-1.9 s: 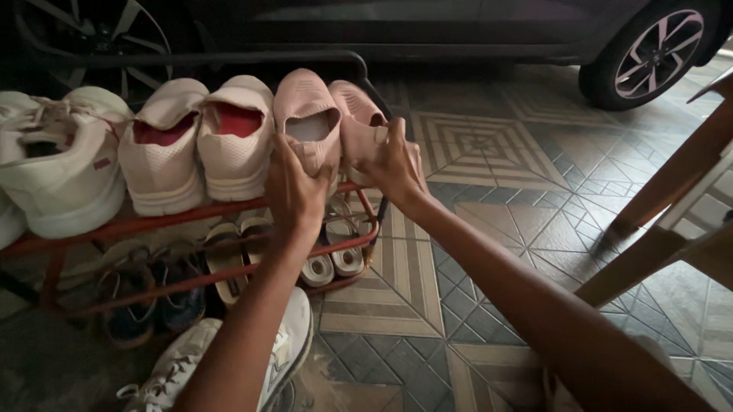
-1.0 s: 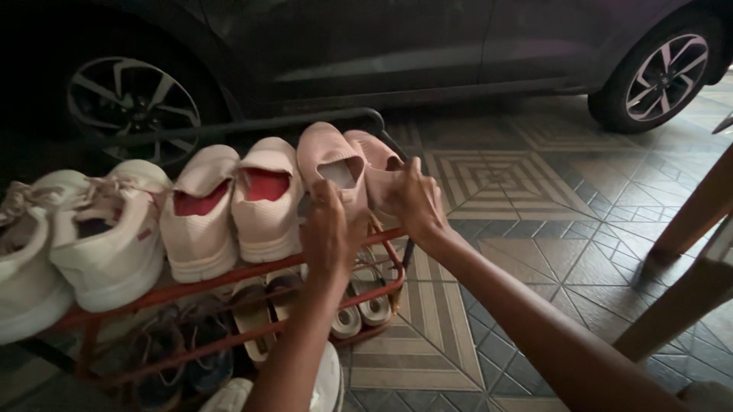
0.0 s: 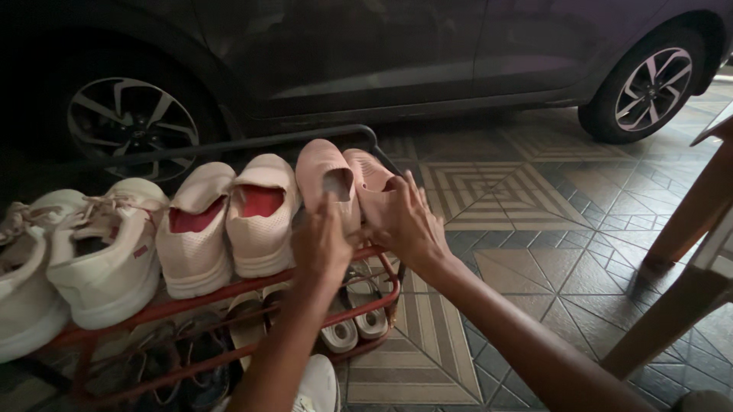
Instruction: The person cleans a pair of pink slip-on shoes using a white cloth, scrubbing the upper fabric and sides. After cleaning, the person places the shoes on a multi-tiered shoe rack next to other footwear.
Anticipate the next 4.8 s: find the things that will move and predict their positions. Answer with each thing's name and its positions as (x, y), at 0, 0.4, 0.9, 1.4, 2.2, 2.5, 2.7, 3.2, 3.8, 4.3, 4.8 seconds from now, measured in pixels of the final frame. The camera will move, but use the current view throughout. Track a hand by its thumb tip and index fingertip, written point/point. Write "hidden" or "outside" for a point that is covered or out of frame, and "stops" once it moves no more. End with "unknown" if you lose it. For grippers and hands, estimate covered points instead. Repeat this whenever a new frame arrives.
pink slip-on shoe: (373, 189) (376, 191) (374, 191) (375, 193) (378, 207) (380, 197) (383, 195) (378, 196) (378, 195) (377, 193) (375, 188)
left hand: (363, 235)/(328, 213) (371, 234)/(321, 198) (372, 230)/(327, 217) (380, 246)/(341, 190) (373, 183)/(353, 174) (361, 182)/(351, 174) (354, 182)/(350, 176) (355, 180)/(344, 181) (356, 178)/(345, 174) (320, 179)/(304, 185) (332, 178)/(306, 157)
right hand: (371, 222)/(398, 176) (368, 220)/(383, 184) (372, 229)/(383, 175) (383, 243)/(405, 188) (378, 199)/(390, 187) (385, 187)/(400, 180) (391, 175)/(410, 180) (389, 186)/(396, 178) (397, 189)/(388, 172) (399, 212)/(391, 187) (387, 201)/(396, 166)

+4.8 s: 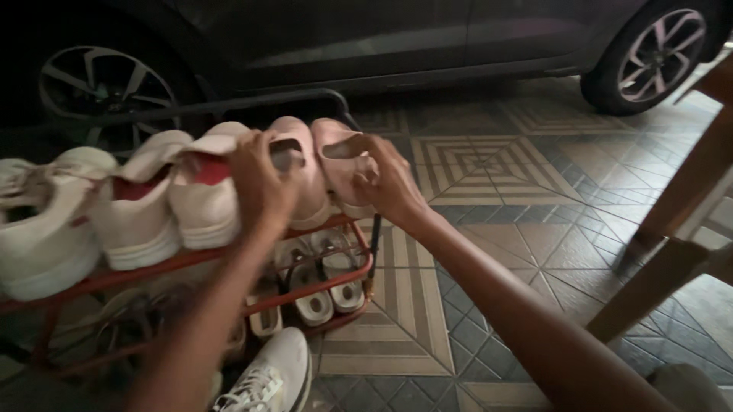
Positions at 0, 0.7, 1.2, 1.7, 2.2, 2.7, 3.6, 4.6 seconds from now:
pink slip-on shoe: (341, 164) (352, 164) (357, 159) (359, 164) (359, 164) (359, 164) (359, 164) (347, 166)
cream slip-on shoe with red insole: (207, 187) (207, 187) (207, 187) (227, 174) (226, 169) (238, 172) stops
cream slip-on shoe with red insole: (141, 200) (141, 200) (141, 200) (164, 190) (148, 179) (162, 182) (166, 183) (168, 190)
left hand: (298, 154)/(270, 133) (342, 201)/(289, 180) (335, 218)/(281, 190) (194, 223)/(149, 184) (193, 214)/(171, 207) (199, 215)/(171, 205) (201, 219)/(168, 204) (197, 221)/(158, 195)
right hand: (354, 176)/(361, 139) (347, 217)/(383, 156) (359, 212)/(393, 161) (215, 233)/(239, 174) (239, 213)/(247, 178) (283, 206)/(284, 153) (296, 212)/(319, 154) (359, 188)/(374, 164)

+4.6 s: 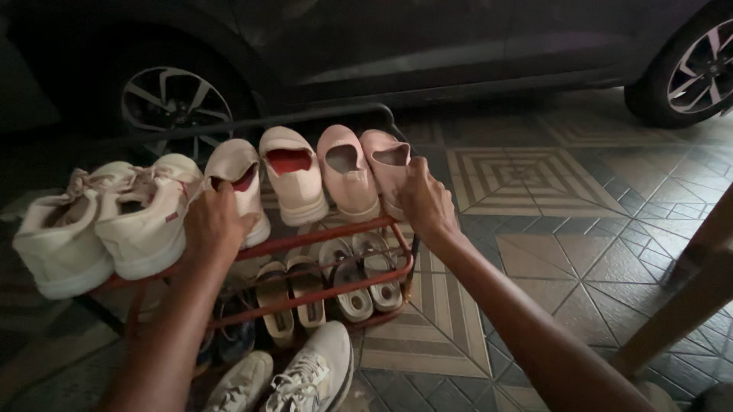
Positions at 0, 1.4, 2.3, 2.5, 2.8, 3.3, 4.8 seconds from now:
left hand: (258, 215)/(226, 191) (295, 233)/(300, 166) (297, 235)/(297, 166) (296, 238)/(297, 166) stops

